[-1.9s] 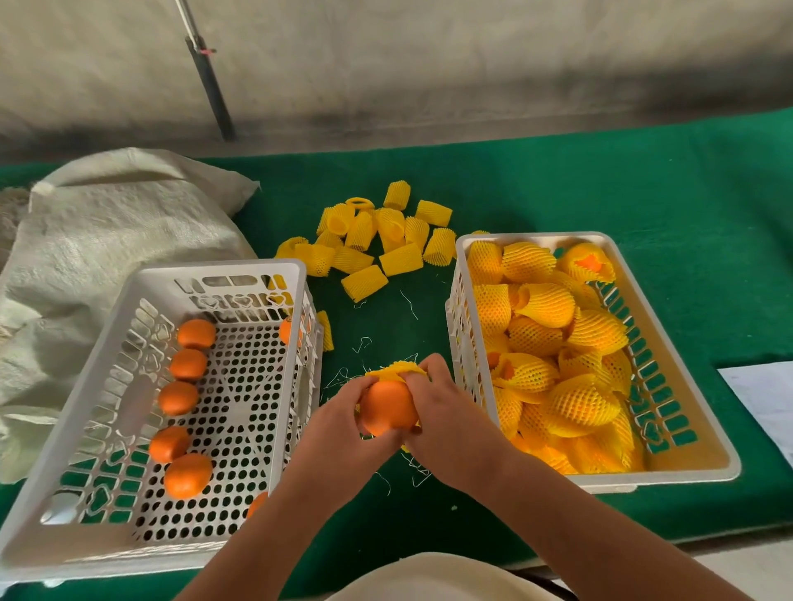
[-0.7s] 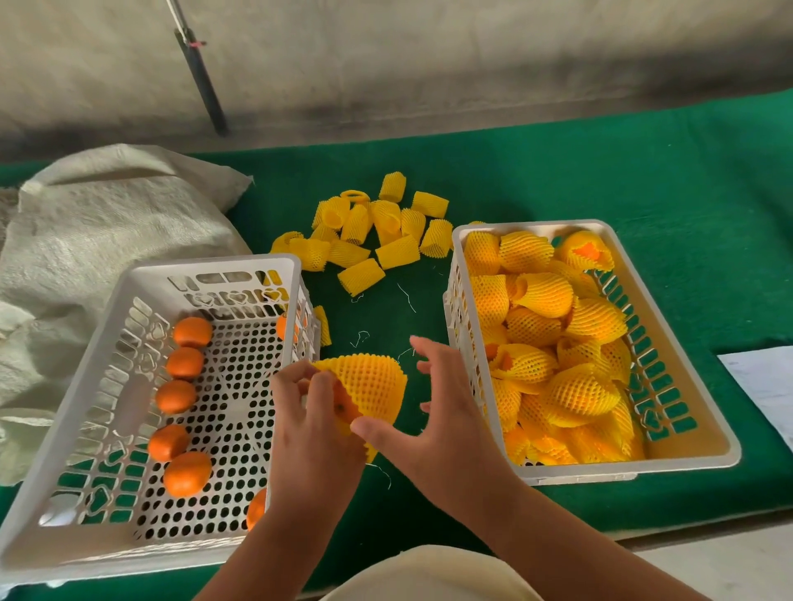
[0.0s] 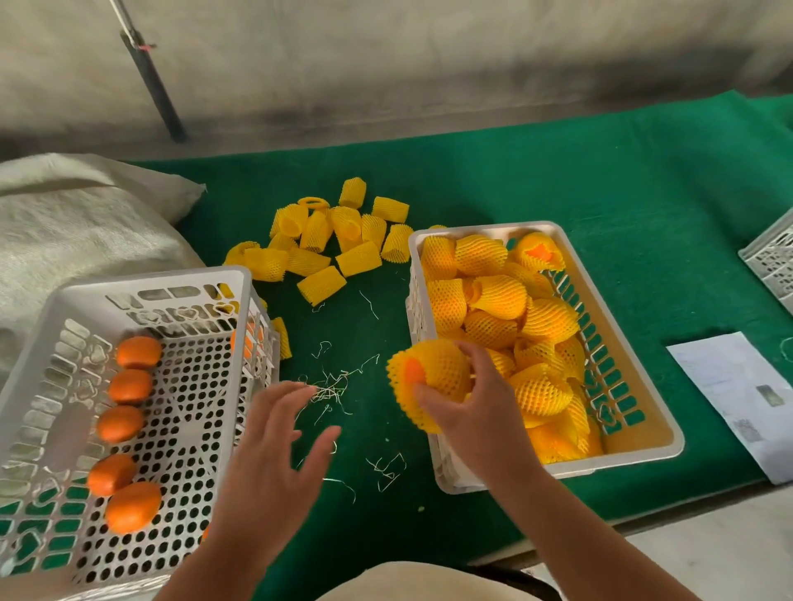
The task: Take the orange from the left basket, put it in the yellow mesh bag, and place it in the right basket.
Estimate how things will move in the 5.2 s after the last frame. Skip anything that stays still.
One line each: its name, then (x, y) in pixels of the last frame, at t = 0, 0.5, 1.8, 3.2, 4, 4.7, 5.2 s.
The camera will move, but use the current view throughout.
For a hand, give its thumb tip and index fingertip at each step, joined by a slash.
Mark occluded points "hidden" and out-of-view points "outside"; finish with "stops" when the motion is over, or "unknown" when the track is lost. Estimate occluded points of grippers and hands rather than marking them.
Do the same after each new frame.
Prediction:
orange: (428, 378) (511, 343) stops
yellow foam mesh sleeve: (431, 382) (513, 342) (518, 338) stops
orange: (207, 539) (207, 539) (207, 539) (277, 376) hidden hidden (327, 434)
yellow foam mesh sleeve: (321, 285) (321, 285) (321, 285) (321, 285) hidden hidden (337, 384)
left hand: (335, 431)/(314, 393) (248, 469)/(217, 449) (212, 508)/(206, 474) (307, 399)/(295, 351) unknown
right hand: (411, 383)/(450, 340) (496, 347)/(542, 325) (416, 432)/(418, 392) (377, 396)/(376, 365) unknown

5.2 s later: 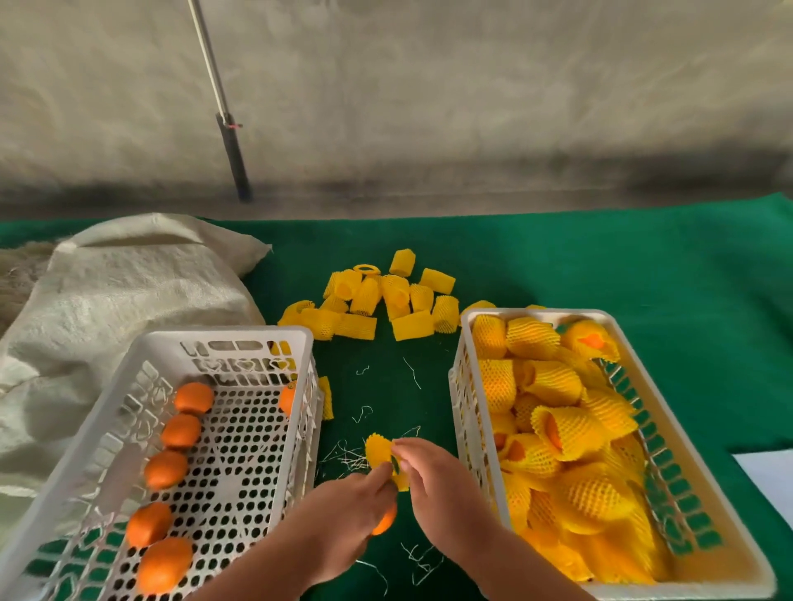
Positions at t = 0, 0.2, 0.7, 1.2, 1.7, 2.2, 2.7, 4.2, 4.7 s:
orange: (382, 515) (391, 539) (374, 597) (371, 533) (364, 522) (350, 522) (349, 501) (366, 511) (381, 503)
yellow foam mesh sleeve: (383, 456) (387, 475) (412, 514) (394, 512) (380, 504) (366, 507) (359, 495) (367, 511) (381, 502)
left hand: (363, 522)/(393, 484) (355, 538)/(398, 501) (346, 588)/(398, 547) (395, 561)/(381, 521) (387, 541)/(363, 500) (371, 521)/(361, 514) (362, 522)/(338, 482) (333, 523)/(338, 517) (355, 539)/(353, 541)
right hand: (402, 457)/(391, 437) (409, 482)/(395, 472) (428, 496)/(429, 496) (399, 538)/(392, 483) (367, 553)/(371, 483) (357, 560)/(347, 496) (347, 540)/(402, 444) (369, 523)/(398, 452) (359, 522)/(399, 436)

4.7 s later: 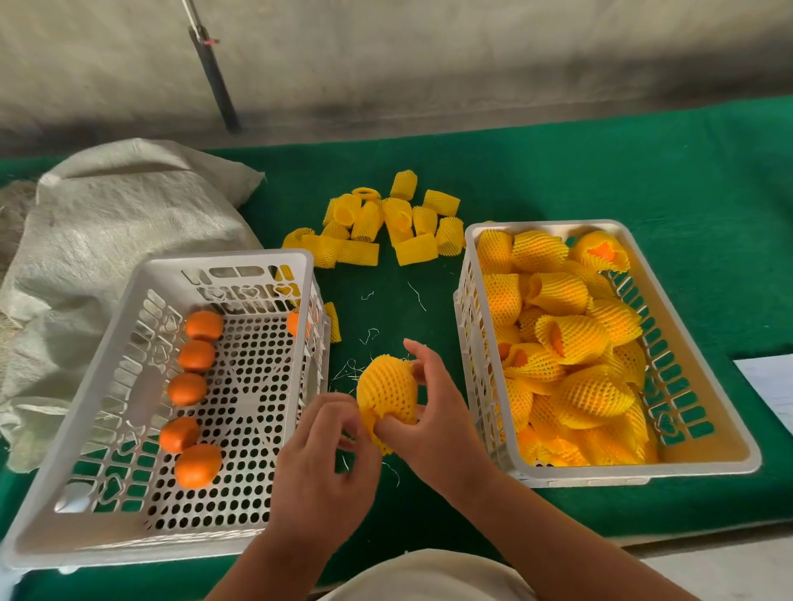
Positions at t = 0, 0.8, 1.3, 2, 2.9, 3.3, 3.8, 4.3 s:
orange: (387, 397) (438, 425) (546, 400) (539, 426) stops
yellow foam mesh sleeve: (387, 397) (436, 426) (544, 401) (541, 425) stops
orange: (197, 466) (197, 466) (197, 466) (197, 466) (199, 462) (225, 411) (306, 302) (351, 322)
left hand: (363, 428)/(362, 429) (428, 444)/(420, 390) (336, 443)/(316, 394) (271, 417)/(272, 384) (199, 483)/(209, 438) (245, 424)/(224, 406) (327, 304)/(306, 284) (369, 352)/(359, 311)
right hand: (368, 415)/(403, 341) (443, 404)/(443, 380) (524, 397)/(550, 368) (516, 420)/(536, 390) (541, 438)/(557, 410) (536, 437)/(549, 404) (453, 341)/(460, 315) (396, 287)/(400, 270)

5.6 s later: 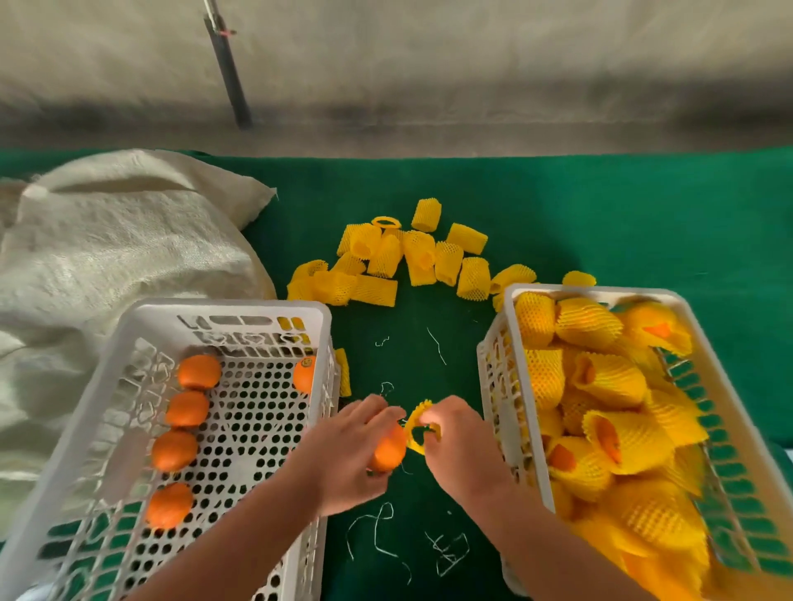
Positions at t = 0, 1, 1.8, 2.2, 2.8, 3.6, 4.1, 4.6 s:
orange: (384, 446) (417, 521) (420, 512) (401, 527) (480, 507) (571, 426) stops
yellow foam mesh sleeve: (420, 427) (441, 515) (431, 485) (404, 490) (466, 496) (561, 415) stops
left hand: (392, 483)/(404, 415) (451, 520)/(421, 510) (453, 542)/(415, 490) (438, 554)/(398, 536) (491, 596)/(483, 528) (318, 533)/(287, 496) (229, 499)/(212, 475) (158, 515)/(175, 473)
right hand: (428, 427)/(417, 421) (465, 549)/(442, 491) (420, 561)/(438, 483) (415, 595)/(404, 529) (497, 531)/(496, 480) (563, 439)/(605, 404) (522, 493)/(532, 482) (536, 493)/(542, 485)

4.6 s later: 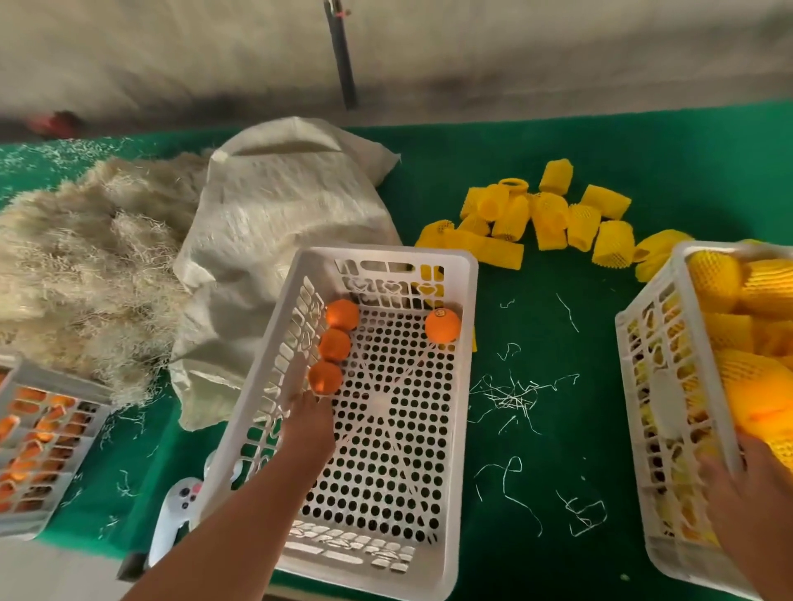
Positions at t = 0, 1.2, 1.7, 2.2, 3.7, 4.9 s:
orange: hidden (535, 349) hidden hidden (602, 411) (632, 449)
yellow foam mesh sleeve: (463, 244) (463, 244) hidden hidden (596, 435) (592, 426)
left hand: (316, 428)/(326, 397) (543, 391)/(545, 344) unknown
right hand: (714, 465)/(720, 459) (546, 310)/(547, 304) unknown

